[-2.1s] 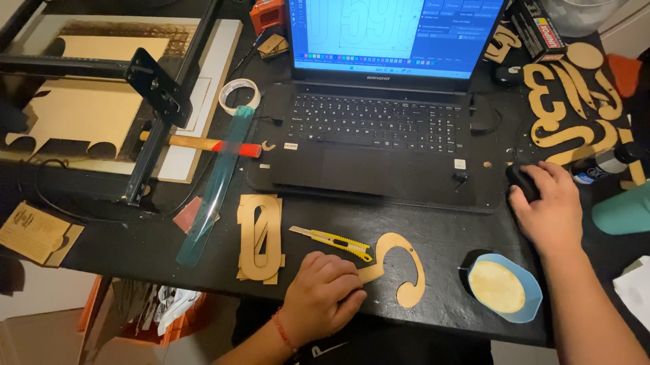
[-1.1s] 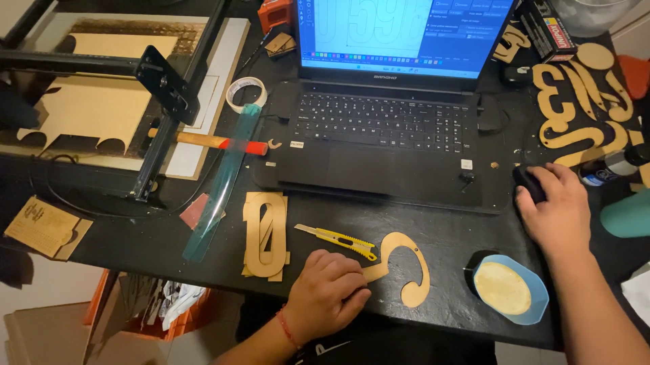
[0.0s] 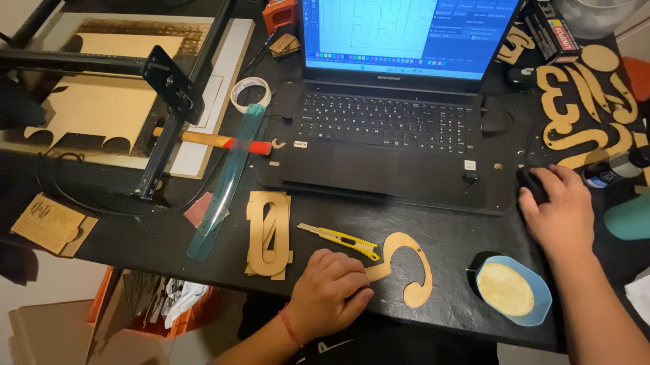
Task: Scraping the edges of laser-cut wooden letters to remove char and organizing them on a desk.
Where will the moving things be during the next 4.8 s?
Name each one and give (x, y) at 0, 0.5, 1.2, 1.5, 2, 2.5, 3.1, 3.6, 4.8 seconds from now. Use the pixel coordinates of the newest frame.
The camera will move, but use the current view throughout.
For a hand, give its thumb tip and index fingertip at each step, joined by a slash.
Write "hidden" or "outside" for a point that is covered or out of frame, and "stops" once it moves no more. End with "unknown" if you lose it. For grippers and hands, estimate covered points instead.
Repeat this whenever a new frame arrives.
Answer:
left hand: (372, 289)/(367, 285) (372, 290)/(367, 286) (371, 290)/(366, 286) (372, 290)/(367, 286) (373, 290)/(368, 286) (365, 266)/(362, 273) (339, 150)/(317, 128) (338, 148)/(316, 123) (369, 313)/(368, 297)

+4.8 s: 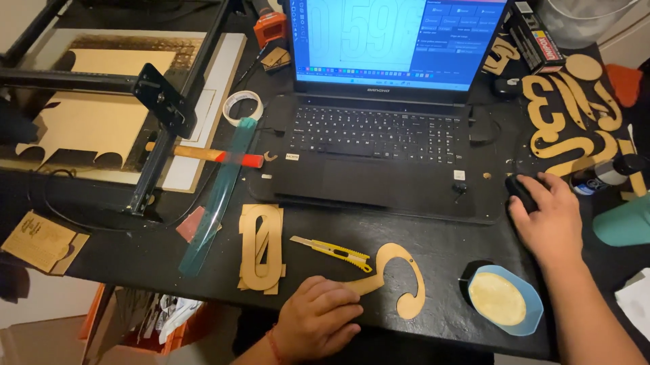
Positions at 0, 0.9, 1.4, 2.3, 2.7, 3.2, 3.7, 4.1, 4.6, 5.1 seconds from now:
right hand: (516, 199)/(520, 178) (517, 199)/(521, 178) (516, 203)/(528, 179) (511, 201)/(518, 180) (512, 201)/(518, 181) (515, 200)/(520, 182) (512, 201)/(516, 183) (511, 202)/(514, 183) (520, 198)/(529, 179) (525, 197)/(536, 178)

